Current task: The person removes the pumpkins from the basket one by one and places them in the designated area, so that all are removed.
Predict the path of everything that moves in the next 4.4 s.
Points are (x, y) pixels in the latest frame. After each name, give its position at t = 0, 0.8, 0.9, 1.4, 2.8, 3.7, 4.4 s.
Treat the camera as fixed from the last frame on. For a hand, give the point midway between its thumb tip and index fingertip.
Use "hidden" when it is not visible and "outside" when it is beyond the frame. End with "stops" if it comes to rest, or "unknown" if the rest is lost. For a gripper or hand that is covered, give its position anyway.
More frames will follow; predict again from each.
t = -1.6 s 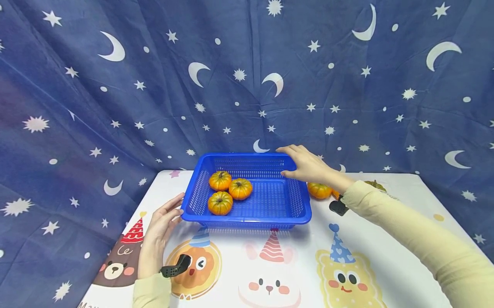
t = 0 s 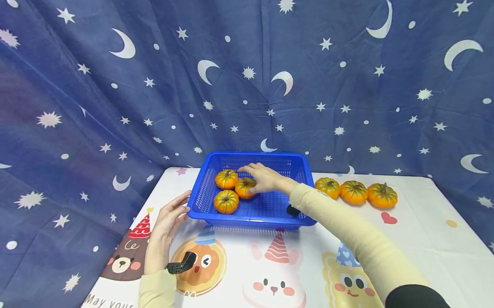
small orange pumpkin: (245, 188) (244, 189) (244, 189) (244, 189) (259, 181) (291, 183) (318, 191)
right hand: (242, 182) (239, 190) (239, 190) (239, 191) (253, 183) (285, 187) (311, 194)

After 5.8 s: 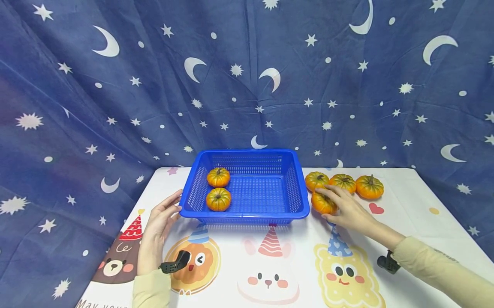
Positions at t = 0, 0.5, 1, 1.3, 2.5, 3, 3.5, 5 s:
right hand: (319, 203) (318, 204) (317, 203) (317, 203) (324, 192) (320, 182) (311, 173) (243, 173)

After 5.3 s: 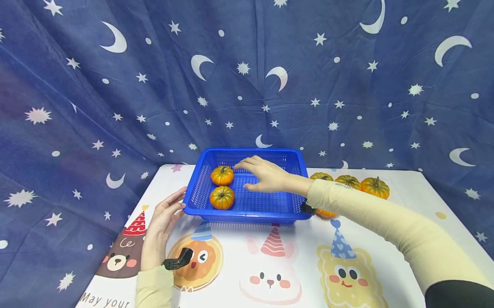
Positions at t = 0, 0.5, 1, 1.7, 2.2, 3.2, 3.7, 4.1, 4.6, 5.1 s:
small orange pumpkin: (222, 198) (222, 198) (222, 198) (221, 199) (221, 199) (231, 193) (242, 190) (255, 188) (277, 186) (304, 187)
right hand: (238, 178) (223, 185) (219, 191) (217, 200) (218, 201) (226, 196) (237, 193) (249, 191) (270, 190) (297, 190)

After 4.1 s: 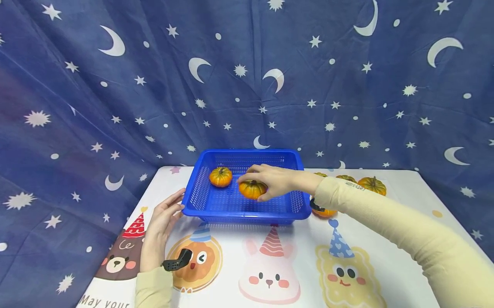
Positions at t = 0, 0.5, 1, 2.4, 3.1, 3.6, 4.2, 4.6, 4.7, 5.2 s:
small orange pumpkin: (252, 188) (274, 187) (302, 187) (354, 202) (353, 208) stops
right hand: (247, 192) (268, 190) (295, 190) (347, 203) (348, 209) (347, 209) (351, 205) (349, 197) (347, 196) (335, 184)

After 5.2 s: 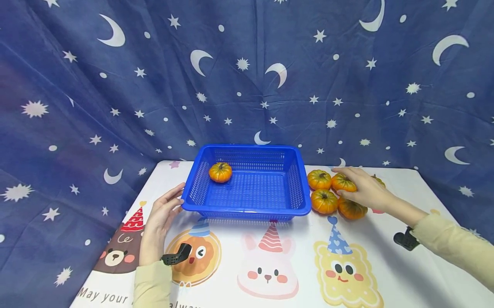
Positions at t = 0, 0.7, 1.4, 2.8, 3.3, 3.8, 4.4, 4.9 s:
right hand: (335, 182) (306, 166) (271, 154) (228, 157) (220, 163) (216, 170) stops

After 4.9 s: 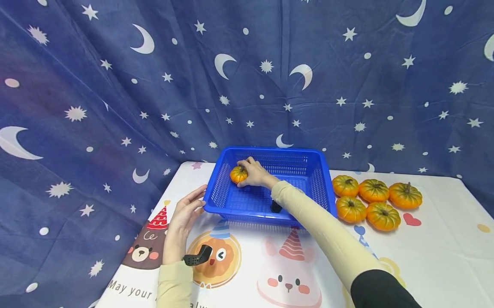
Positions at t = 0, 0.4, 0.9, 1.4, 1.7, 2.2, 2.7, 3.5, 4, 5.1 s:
small orange pumpkin: (239, 175) (239, 176) (237, 177) (237, 178) (242, 176) (253, 171) (271, 168) (308, 171) (336, 178) (407, 197)
right hand: (236, 174) (236, 176) (235, 177) (235, 178) (239, 176) (249, 172) (266, 170) (304, 172) (330, 178) (399, 196)

